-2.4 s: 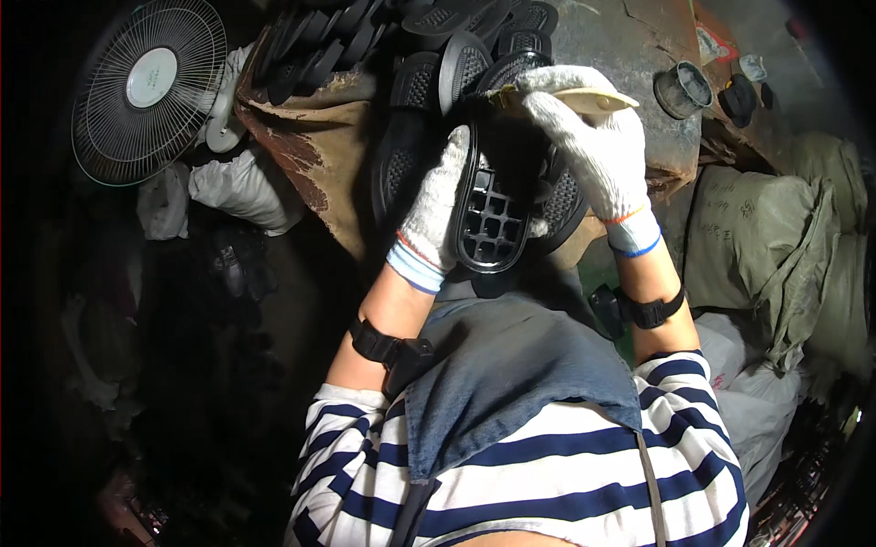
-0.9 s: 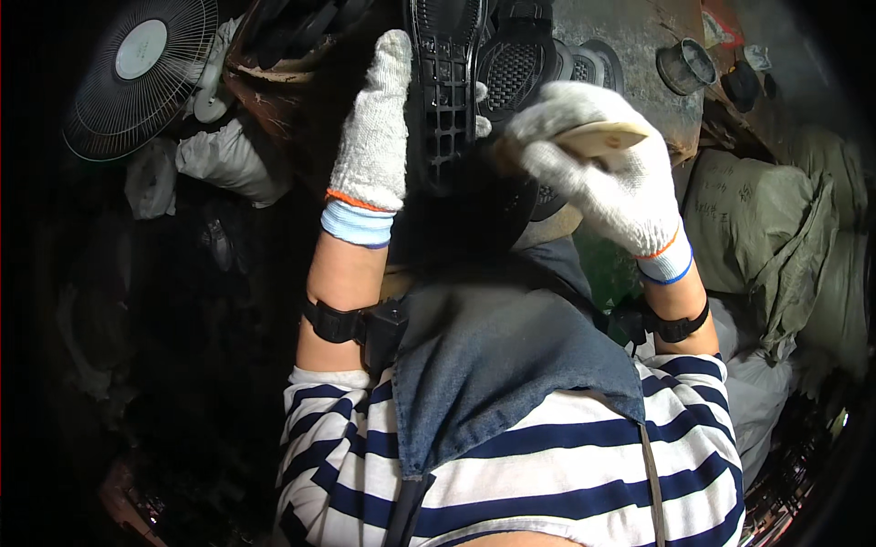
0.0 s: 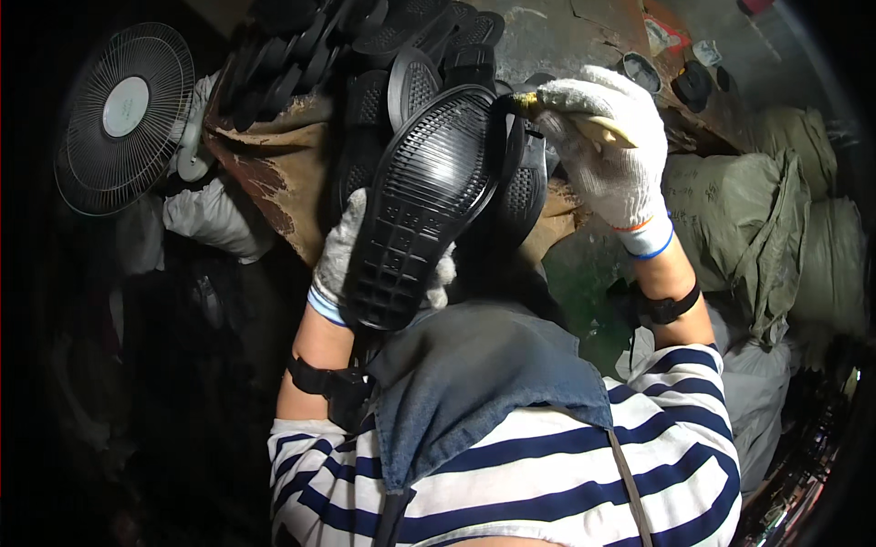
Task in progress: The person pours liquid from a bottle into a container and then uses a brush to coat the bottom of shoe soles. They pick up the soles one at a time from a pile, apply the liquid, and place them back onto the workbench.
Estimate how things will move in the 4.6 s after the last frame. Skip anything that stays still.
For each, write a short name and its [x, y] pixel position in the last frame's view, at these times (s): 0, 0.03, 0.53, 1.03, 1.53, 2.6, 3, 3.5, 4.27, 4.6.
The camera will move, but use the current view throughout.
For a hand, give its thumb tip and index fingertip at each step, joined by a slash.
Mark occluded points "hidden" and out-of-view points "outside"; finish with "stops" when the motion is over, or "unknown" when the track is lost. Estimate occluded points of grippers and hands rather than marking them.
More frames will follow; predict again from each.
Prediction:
wooden-handled brush: [564, 115] [565, 116] [641, 73] [711, 83] [699, 107] [654, 77] [671, 78] [602, 24] [536, 135] [546, 163]
black rubber shoe sole: [422, 205] [424, 207] [281, 341] hidden hidden hidden hidden hidden hidden hidden
black rubber shoe sole: [472, 71] [472, 71] [472, 71] [472, 71] [492, 106] [425, 110] [377, 93] [487, 89] [478, 106] [466, 119]
left hand: [351, 185]/[446, 210] [347, 187]/[442, 216] [263, 337]/[301, 322] [278, 368]/[283, 348] [424, 144]/[461, 117] [391, 136]/[356, 90] [360, 137]/[357, 120] [424, 102]/[521, 110] [431, 110]/[501, 112] [435, 116]/[462, 109]
right hand: [544, 115]/[546, 102] [544, 117]/[544, 102] [642, 70]/[647, 54] [711, 85]/[705, 64] [699, 121]/[709, 96] [634, 75]/[640, 77] [676, 70]/[668, 70] [628, 38]/[617, 23] [533, 134]/[521, 115] [534, 170]/[529, 155]

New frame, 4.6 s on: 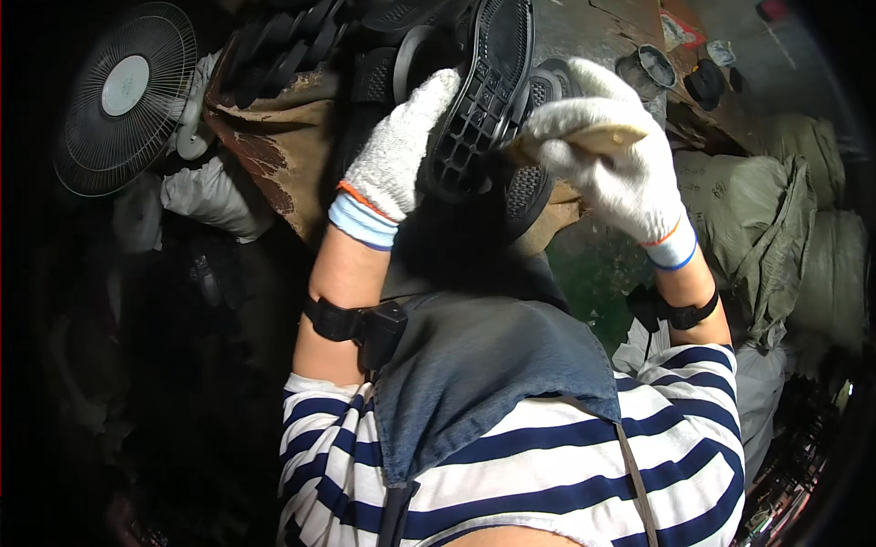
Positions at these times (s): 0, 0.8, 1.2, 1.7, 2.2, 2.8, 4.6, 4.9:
wooden-handled brush: [561, 144] [518, 80] [559, 91] [536, 57] [501, 162] [519, 150] [686, 71] [671, 71]
black rubber shoe sole: [482, 93] [462, 168] [472, 165] [469, 165] [461, 102] [417, 81] hidden hidden
black rubber shoe sole: [422, 68] [422, 68] [422, 68] [422, 68] [422, 68] [422, 68] [422, 68] [436, 110]
left hand: [446, 92]/[474, 86] [420, 157]/[482, 168] [423, 155]/[479, 161] [429, 155]/[485, 167] [437, 119]/[470, 109] [354, 90]/[401, 74] [291, 277]/[288, 258] [470, 203]/[449, 142]
right hand: [549, 150]/[544, 135] [506, 90]/[502, 75] [537, 93]/[547, 94] [532, 55]/[528, 47] [491, 166]/[492, 138] [495, 151]/[493, 133] [695, 65]/[694, 56] [664, 70]/[665, 66]

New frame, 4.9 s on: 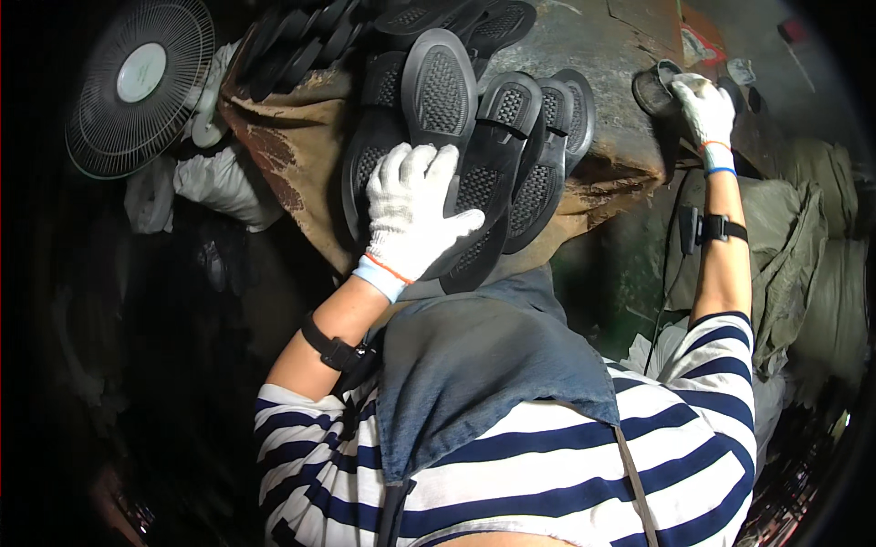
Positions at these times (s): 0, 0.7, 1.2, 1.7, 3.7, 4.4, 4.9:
wooden-handled brush: [684, 86] [726, 96] [604, 29] [515, 181] [474, 152] [475, 174] [512, 88]
black rubber shoe sole: [438, 120] [403, 67] [505, 122] [471, 96] [449, 133] [391, 109] [410, 116]
left hand: [470, 214]/[451, 152] [323, 94]/[431, 56] [445, 114]/[523, 129] [429, 101]/[473, 86] [397, 137]/[449, 129] [341, 106]/[396, 100] [353, 136]/[409, 125]
right hand: [677, 85]/[678, 80] [742, 107]/[736, 93] [618, 35]/[602, 11] [506, 195]/[501, 162] [449, 167]/[448, 146] [446, 179]/[447, 160] [481, 93]/[485, 80]

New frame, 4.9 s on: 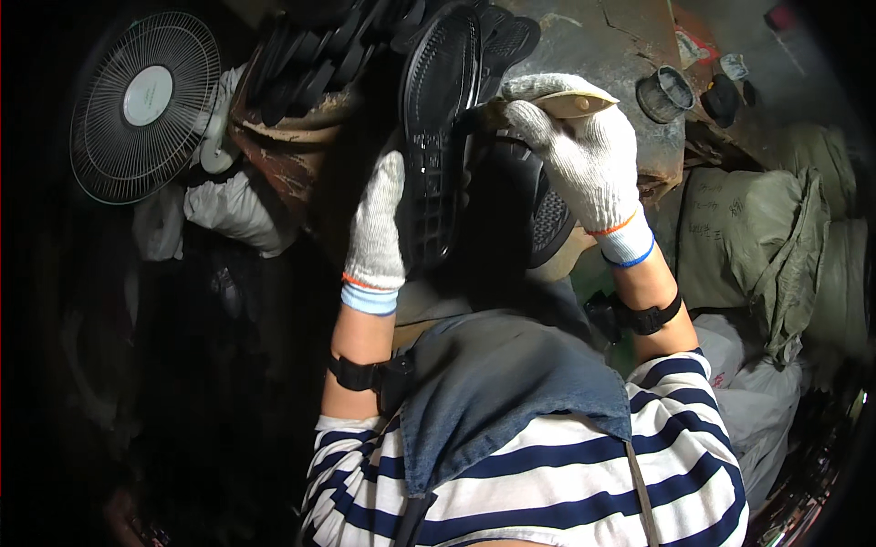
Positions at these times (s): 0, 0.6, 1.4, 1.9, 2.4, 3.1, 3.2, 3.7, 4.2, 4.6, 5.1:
wooden-handled brush: [541, 108] [566, 127] [695, 94] [664, 75] [617, 307] [710, 94] [711, 87] [584, 44] [550, 128] [577, 202] [648, 97]
black rubber shoe sole: [435, 137] [435, 224] hidden hidden hidden hidden hidden hidden hidden hidden hidden
black rubber shoe sole: [400, 156] [400, 156] [400, 156] [378, 160] [409, 162] [446, 156] [423, 158] [501, 150] [506, 152] [500, 118] [523, 166]
left hand: [381, 158]/[434, 146] [361, 213]/[442, 226] [356, 418]/[345, 409] [418, 158]/[352, 128] [439, 124]/[371, 81] [522, 213]/[495, 161] [483, 213]/[460, 157] [420, 149]/[518, 165] [445, 142]/[521, 155] [448, 102]/[498, 100] [459, 141]/[515, 167]
right hand: [512, 113]/[514, 100] [554, 134]/[551, 114] [690, 93]/[696, 85] [669, 81]/[661, 65] [475, 374]/[455, 330] [679, 87]/[664, 61] [719, 113]/[716, 85] [599, 56]/[591, 30] [555, 128]/[538, 105] [555, 208]/[551, 188] [627, 92]/[628, 79]

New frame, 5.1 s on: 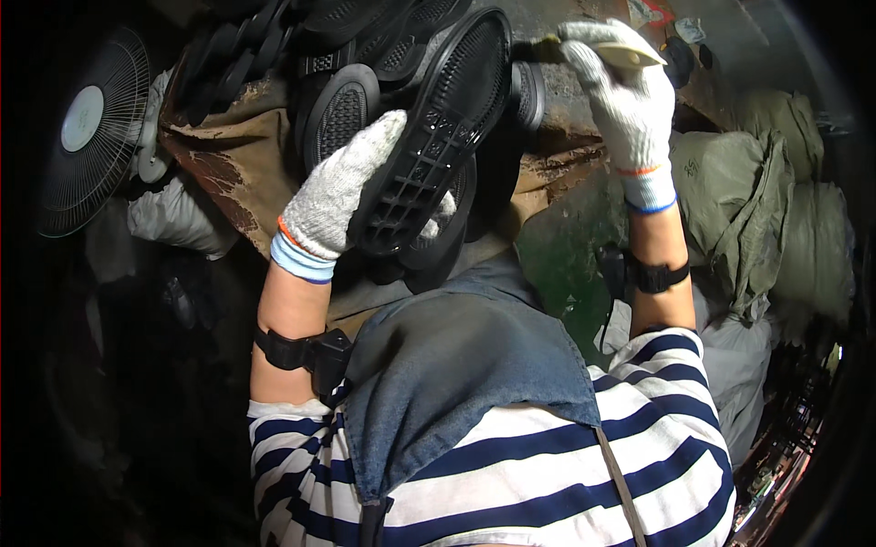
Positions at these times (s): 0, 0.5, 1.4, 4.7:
wooden-handled brush: [589, 53] [492, 75] [450, 122] hidden
black rubber shoe sole: [435, 137] [418, 175] [417, 157] hidden
black rubber shoe sole: [339, 130] [339, 130] [339, 130] [342, 178]
left hand: [375, 117]/[440, 139] [368, 166]/[442, 178] [366, 151]/[422, 146] [380, 209]/[353, 160]
right hand: [563, 49]/[564, 36] [472, 86]/[472, 72] [431, 124]/[432, 103] [589, 23]/[574, 9]

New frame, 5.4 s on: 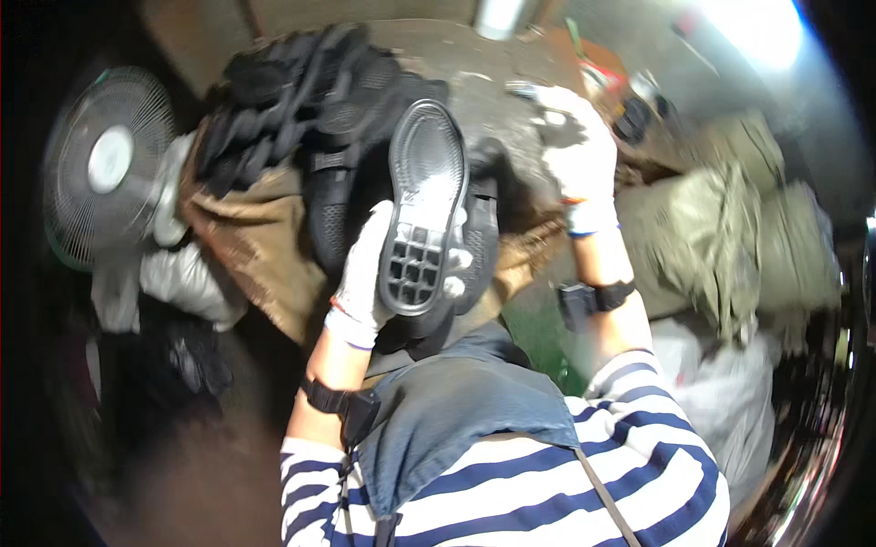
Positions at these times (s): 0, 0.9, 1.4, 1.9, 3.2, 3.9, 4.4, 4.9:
wooden-handled brush: [545, 98] [471, 256] [516, 159] [471, 167] [436, 266] [442, 219] [478, 173] [469, 174]
black rubber shoe sole: [423, 208] [419, 187] [423, 223] [425, 250] [398, 196] [361, 188] [382, 260] [312, 334]
left hand: [384, 204]/[451, 208] [380, 179]/[427, 175] [383, 203]/[432, 223] [394, 235]/[450, 245] [362, 207]/[404, 190] [321, 199]/[370, 189] [340, 272]/[388, 256] [282, 360]/[323, 369]
right hand: [555, 118]/[549, 94] [469, 261]/[462, 233] [505, 159]/[503, 148] [457, 172]/[454, 162] [430, 271]/[431, 250] [420, 230]/[418, 218] [459, 177]/[461, 162] [450, 175]/[448, 158]

